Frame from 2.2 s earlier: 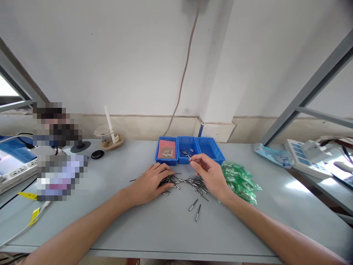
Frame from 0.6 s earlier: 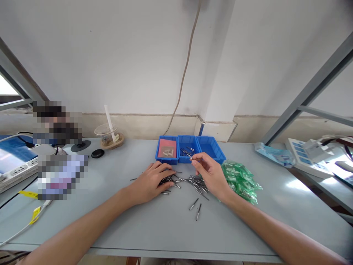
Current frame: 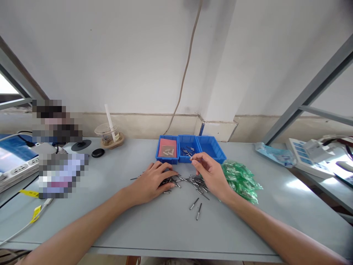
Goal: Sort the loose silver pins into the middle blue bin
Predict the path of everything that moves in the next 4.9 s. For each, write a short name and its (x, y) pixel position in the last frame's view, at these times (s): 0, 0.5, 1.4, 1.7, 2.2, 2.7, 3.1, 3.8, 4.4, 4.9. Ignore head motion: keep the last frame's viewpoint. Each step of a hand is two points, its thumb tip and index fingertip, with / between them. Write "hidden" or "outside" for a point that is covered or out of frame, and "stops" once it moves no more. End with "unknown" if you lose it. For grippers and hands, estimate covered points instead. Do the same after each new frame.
left hand: (174, 185)/(180, 176) (175, 185)/(180, 177) (175, 185)/(180, 178) (175, 186)/(181, 178) (175, 186)/(179, 180) (175, 187)/(179, 180) (176, 193)/(179, 179) (176, 190)/(179, 174) (175, 188)/(178, 182) (174, 185)/(173, 183)
right hand: (194, 160)/(192, 161) (194, 160)/(192, 162) (194, 160)/(193, 161) (194, 159)/(193, 161) (195, 159)/(193, 161) (196, 158)/(193, 160) (194, 160)/(195, 162) (195, 157)/(191, 156) (186, 176)/(186, 180) (190, 169)/(190, 172)

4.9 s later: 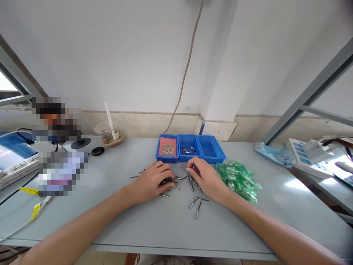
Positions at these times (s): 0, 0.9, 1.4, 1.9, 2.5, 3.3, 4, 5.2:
silver pin: (193, 166) (193, 168) (196, 160) (196, 160) (196, 164) (190, 160) (192, 159) (193, 157)
left hand: (174, 184)/(173, 182) (169, 172)/(158, 182) (173, 178)/(163, 178) (173, 202)/(177, 174) (174, 191)/(176, 175) (174, 188)/(176, 175) stops
right hand: (190, 168)/(189, 171) (193, 160)/(189, 162) (198, 156)/(191, 157) (197, 158)/(192, 157) (199, 155)/(193, 160) (193, 161)/(190, 162) (194, 160)/(191, 162) (196, 161)/(192, 164)

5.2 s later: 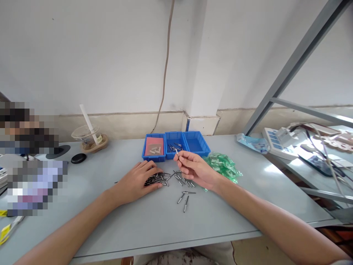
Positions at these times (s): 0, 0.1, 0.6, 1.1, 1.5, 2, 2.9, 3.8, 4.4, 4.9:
silver pin: hidden hidden hidden hidden hidden (168, 171) (173, 163) (174, 158) (172, 160) (173, 156)
right hand: (179, 157)/(176, 160) (178, 156)/(175, 159) (178, 155)/(181, 163) (173, 163)/(173, 157) (171, 176)/(173, 178) (175, 167)/(175, 172) (177, 163)/(179, 166) (174, 160)/(176, 162) (173, 164)/(176, 166) (174, 161)/(175, 162)

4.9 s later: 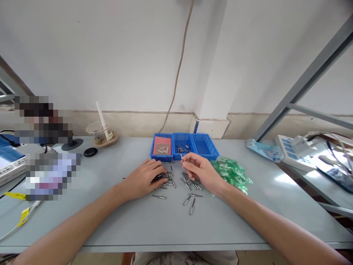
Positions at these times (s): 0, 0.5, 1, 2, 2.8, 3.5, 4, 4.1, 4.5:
left hand: (167, 179)/(166, 177) (167, 179)/(166, 176) (166, 179)/(166, 176) (169, 188)/(168, 169) (167, 176)/(164, 175) (163, 169)/(165, 169) (170, 189)/(171, 172) (169, 185)/(170, 174) (167, 181)/(165, 179)
right hand: (183, 162)/(183, 163) (183, 161)/(184, 164) (186, 157)/(185, 162) (175, 185)/(175, 171) (183, 168)/(185, 172) (186, 163)/(187, 163) (187, 161)/(183, 160) stops

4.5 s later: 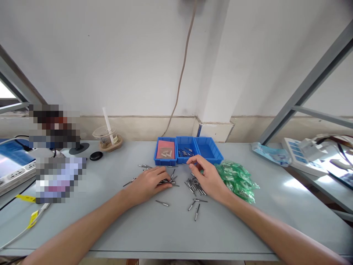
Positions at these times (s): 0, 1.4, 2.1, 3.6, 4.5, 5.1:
pile of silver pins: (160, 180) (158, 185) (152, 181) (155, 185) (165, 182) (161, 182)
left hand: (172, 185)/(169, 183) (174, 201)/(177, 177) (169, 180)/(164, 180) (158, 206)/(163, 173) (179, 193)/(181, 172) (176, 187)/(172, 182)

